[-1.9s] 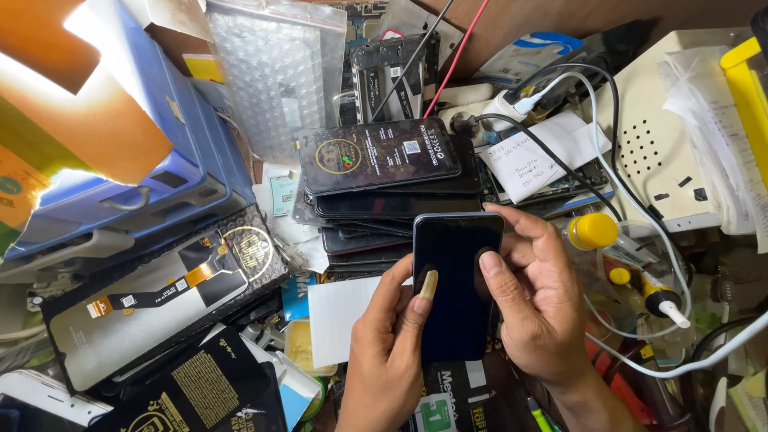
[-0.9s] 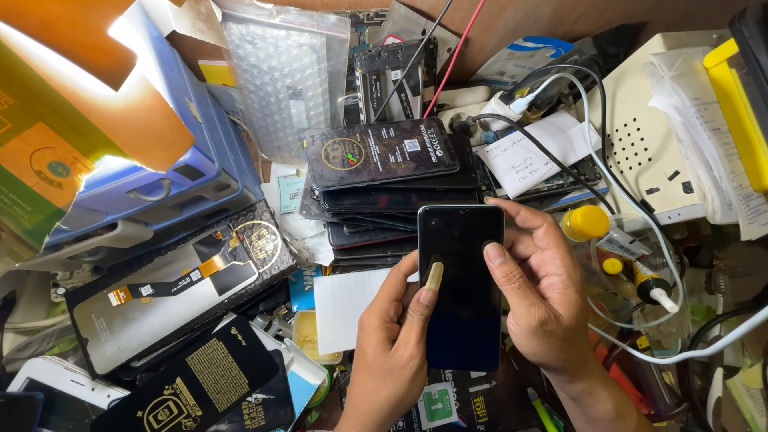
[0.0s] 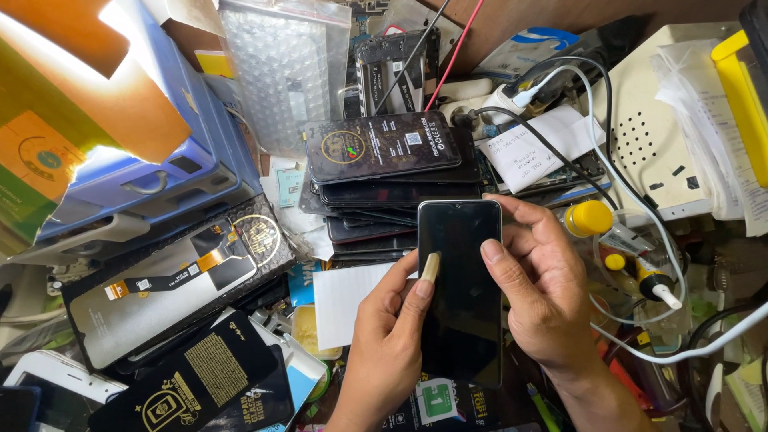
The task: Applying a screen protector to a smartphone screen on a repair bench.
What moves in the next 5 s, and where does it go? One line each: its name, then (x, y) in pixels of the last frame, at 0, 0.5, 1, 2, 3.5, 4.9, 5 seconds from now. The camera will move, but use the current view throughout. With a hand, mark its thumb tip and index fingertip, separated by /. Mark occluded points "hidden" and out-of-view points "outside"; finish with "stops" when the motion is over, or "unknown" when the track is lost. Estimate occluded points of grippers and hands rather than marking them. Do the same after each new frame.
black smartphone: (460, 292) (459, 290) (461, 286) (449, 273) (420, 267) (398, 266) (399, 264)
left hand: (428, 278)/(445, 247) (431, 279)/(442, 246) (437, 286)/(441, 249) (415, 277)/(423, 242) (365, 277)/(382, 269) (349, 292)/(363, 284) (356, 293)/(360, 284)
right hand: (489, 246)/(489, 201) (490, 245)/(488, 200) (491, 240)/(485, 199) (506, 258)/(493, 207) (553, 307)/(490, 241) (433, 356)/(471, 257) (434, 348)/(473, 255)

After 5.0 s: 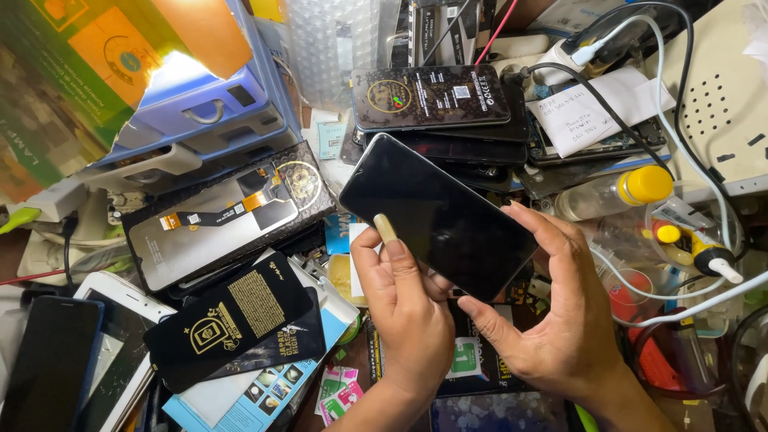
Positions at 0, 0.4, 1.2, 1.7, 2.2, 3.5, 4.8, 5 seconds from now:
black smartphone: (438, 216) (450, 221) (458, 225) (471, 273) (484, 369) (479, 384) (470, 366) (469, 366)
left hand: (391, 243)/(395, 236) (411, 254)/(411, 248) (426, 264)/(421, 248) (301, 306)/(296, 261) outside/(476, 352) (520, 422)/(505, 344) (521, 370)/(505, 320) (524, 377)/(505, 320)
right hand: (468, 300)/(517, 209) (469, 298)/(521, 208) (479, 287)/(530, 211) (503, 334)/(533, 253) (511, 402)/(500, 326) (540, 348)/(529, 339) (533, 327)/(538, 330) (531, 327)/(535, 327)

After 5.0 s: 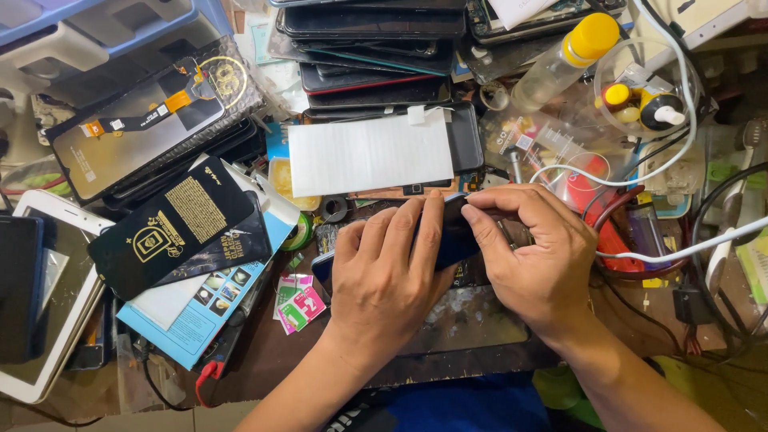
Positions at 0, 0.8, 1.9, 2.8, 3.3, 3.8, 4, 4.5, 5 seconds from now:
left hand: (456, 244)/(437, 190) (448, 248)/(436, 194) (448, 260)/(454, 198) (454, 266)/(457, 198) (454, 269)/(455, 198) (451, 280)/(459, 200) (456, 280)/(460, 199) (457, 286)/(460, 205) (449, 286)/(462, 205)
right hand: (470, 202)/(473, 201) (466, 208)/(473, 204) (469, 201)/(471, 201) (470, 202)/(472, 199) (473, 229)/(482, 176) (470, 281)/(473, 179) (477, 278)/(472, 180) (476, 281)/(475, 182) (481, 285)/(476, 178)

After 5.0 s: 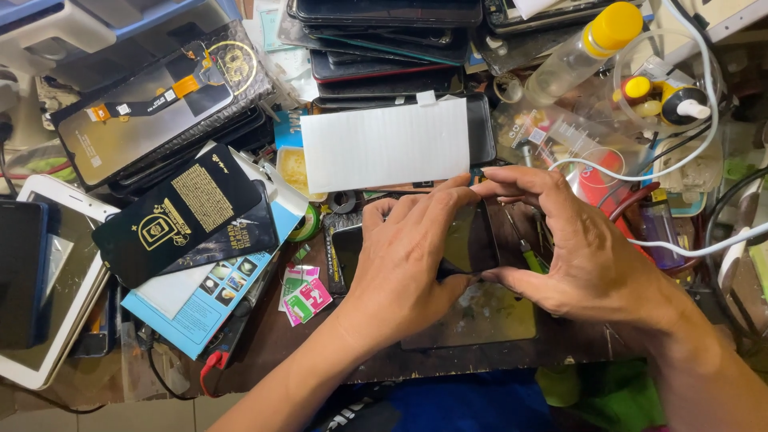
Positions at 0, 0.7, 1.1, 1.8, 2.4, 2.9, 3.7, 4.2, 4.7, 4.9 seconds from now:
clear glass screen protector: (424, 241) (423, 244) (421, 247) (411, 249) (409, 247) (413, 247) (413, 246) (408, 246) stops
left hand: (460, 280)/(476, 198) (461, 280)/(478, 201) (463, 282)/(460, 201) (364, 311)/(346, 292) (351, 291)/(346, 284) (353, 277)/(348, 289) (352, 270)/(345, 294) (348, 272)/(343, 287) (343, 275)/(338, 285) (338, 276)/(334, 280)
right hand: (492, 280)/(490, 171) (491, 284)/(503, 179) (485, 288)/(496, 186) (488, 283)/(486, 191) (479, 285)/(475, 200) (478, 285)/(469, 205) stops

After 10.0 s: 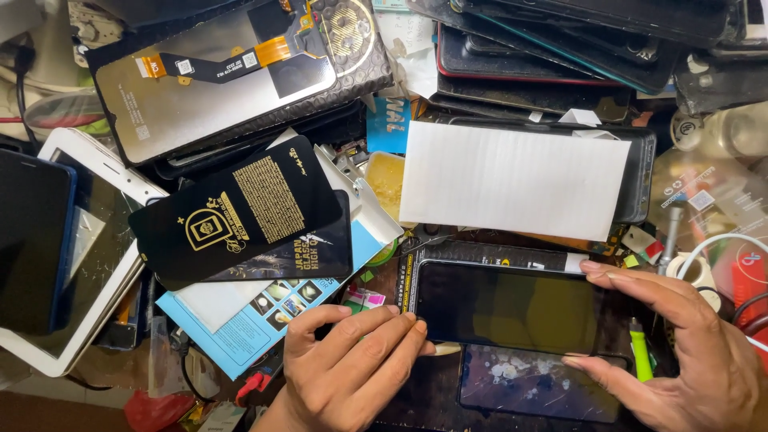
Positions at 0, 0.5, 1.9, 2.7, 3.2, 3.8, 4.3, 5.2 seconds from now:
left hand: (432, 332)/(421, 334) (431, 335)/(421, 335) (447, 363)/(420, 345) (443, 361)/(417, 341) (441, 353)/(418, 335) (441, 362)/(412, 340) (456, 381)/(418, 350) (452, 352)/(418, 338)
right hand: (571, 364)/(600, 267) (571, 365)/(597, 267) (566, 365)/(626, 268) (572, 365)/(603, 262) (575, 366)/(615, 262) (569, 362)/(609, 259) (571, 363)/(627, 263) (565, 368)/(606, 260)

